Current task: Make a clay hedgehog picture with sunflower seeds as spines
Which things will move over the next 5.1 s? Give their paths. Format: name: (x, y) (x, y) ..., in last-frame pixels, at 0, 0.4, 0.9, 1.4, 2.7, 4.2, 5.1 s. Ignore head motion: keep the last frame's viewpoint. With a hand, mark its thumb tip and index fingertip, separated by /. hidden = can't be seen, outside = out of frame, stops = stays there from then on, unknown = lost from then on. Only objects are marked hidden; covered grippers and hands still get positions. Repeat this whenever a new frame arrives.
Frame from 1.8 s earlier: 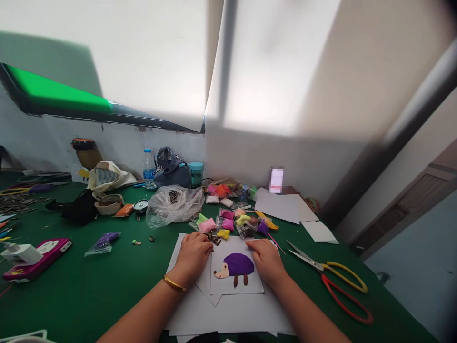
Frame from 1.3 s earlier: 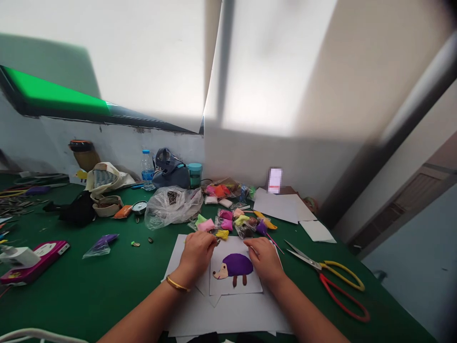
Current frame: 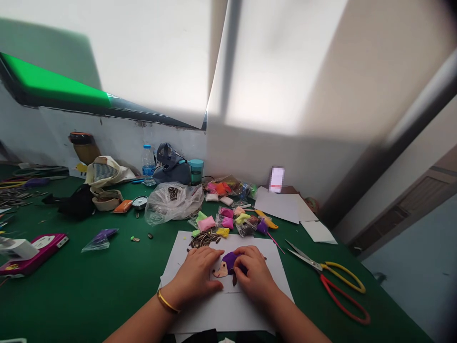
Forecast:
left hand: (219, 288)/(225, 253) (219, 287)/(225, 253) (219, 288)/(224, 254) (218, 289)/(224, 254) (215, 236)/(215, 239) (228, 289)/(231, 252) unknown
right hand: (238, 268)/(235, 271) (237, 268)/(233, 271) (238, 268)/(233, 272) (238, 270)/(232, 269) (247, 251)/(241, 252) (243, 264)/(241, 270) (242, 266)/(239, 270)

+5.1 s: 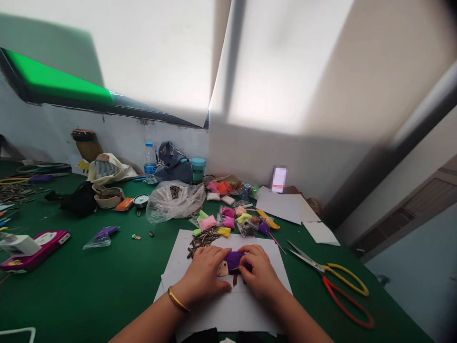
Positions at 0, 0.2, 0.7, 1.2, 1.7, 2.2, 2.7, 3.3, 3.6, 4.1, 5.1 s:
striped sunflower seed: hidden hidden hidden hidden (211, 244) (217, 240) (236, 264) (245, 256) (246, 260) (242, 262) (240, 264)
right hand: (243, 266)/(241, 270) (243, 267)/(241, 271) (250, 260)/(245, 262) (257, 253)/(249, 247) (257, 254)/(248, 249) (253, 254)/(245, 249) (240, 263)/(238, 265) (248, 256)/(247, 259) (250, 259)/(248, 264) (247, 260)/(245, 266) (244, 263)/(243, 268)

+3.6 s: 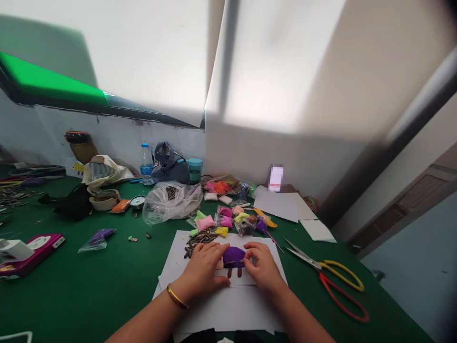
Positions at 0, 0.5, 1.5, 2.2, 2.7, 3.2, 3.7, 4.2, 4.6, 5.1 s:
striped sunflower seed: hidden hidden hidden hidden hidden (210, 229) (236, 259) (244, 258) (242, 258) (229, 258)
left hand: (228, 283)/(231, 246) (227, 284)/(230, 246) (227, 284)/(230, 246) (228, 283)/(231, 247) (205, 235)/(206, 236) (208, 232)/(209, 235) (232, 259)/(232, 261) (228, 282)/(233, 247) (228, 284)/(232, 247) (226, 282)/(230, 243)
right hand: (247, 259)/(246, 263) (244, 260)/(242, 266) (242, 262)/(240, 268) (242, 262)/(240, 264) (246, 257)/(241, 258) (246, 254)/(241, 254) (238, 258)/(237, 260) (249, 258)/(248, 262) (247, 256)/(246, 260) (233, 252)/(231, 257)

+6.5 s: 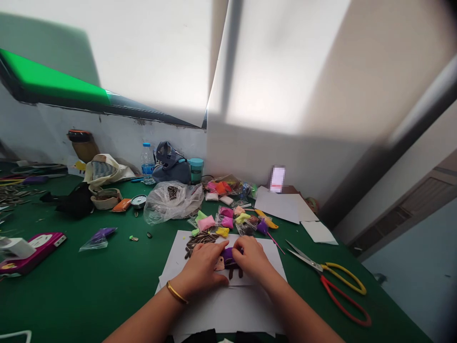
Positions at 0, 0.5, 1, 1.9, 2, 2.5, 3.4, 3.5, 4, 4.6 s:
striped sunflower seed: hidden hidden (216, 228) (229, 249) (228, 250) (227, 255) stops
left hand: (226, 280)/(229, 243) (212, 240)/(213, 240) (210, 231)/(214, 229) (221, 271)/(225, 243) (221, 279)/(226, 244) (221, 279)/(225, 243) (221, 278)/(225, 244) (221, 279)/(225, 244) (221, 280)/(225, 244) (214, 234)/(216, 236)
right hand: (237, 250)/(236, 253) (246, 240)/(243, 246) (243, 240)/(240, 245) (232, 250)/(230, 253) (232, 252)/(229, 254) (231, 253)/(229, 256) (230, 254)/(228, 256) (230, 254)/(228, 256) (230, 247)/(228, 252) (237, 240)/(233, 243)

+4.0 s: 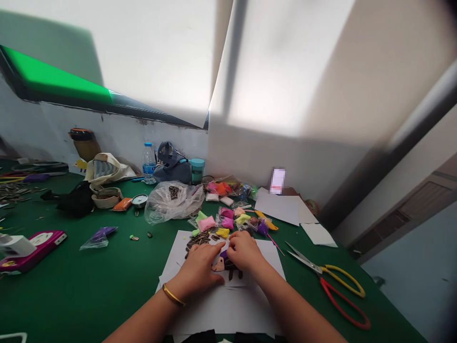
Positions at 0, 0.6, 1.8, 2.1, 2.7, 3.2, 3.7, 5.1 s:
striped sunflower seed: hidden hidden (228, 246) (226, 252) (225, 254) stops
left hand: (221, 280)/(225, 245) (215, 235)/(216, 237) (221, 257)/(224, 241) (221, 276)/(225, 241) (223, 278)/(224, 261) (223, 278)/(225, 261) (223, 278)/(225, 260) (218, 245)/(220, 247)
right hand: (231, 248)/(228, 253) (238, 241)/(234, 244) (232, 245)/(229, 247) (231, 248)/(228, 251) (228, 250)/(228, 253) (229, 251)/(228, 254) (229, 246)/(229, 248) (224, 243)/(222, 243)

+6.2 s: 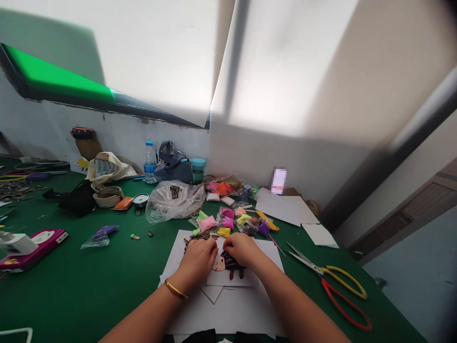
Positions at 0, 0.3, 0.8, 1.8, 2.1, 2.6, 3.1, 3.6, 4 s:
striped sunflower seed: hidden hidden hidden (230, 240) (232, 246) (228, 248) stops
left hand: (215, 248)/(215, 253) (215, 249)/(215, 252) (215, 249)/(216, 252) (219, 250)/(224, 247) (220, 249)/(226, 246) (221, 250)/(226, 249) stops
right hand: (228, 248)/(223, 250) (227, 249)/(223, 251) (227, 249)/(222, 251) (235, 241)/(231, 243) (236, 245)/(232, 246) (233, 246)/(228, 248) (235, 245)/(231, 245) (241, 241)/(238, 242) (240, 241)/(236, 240)

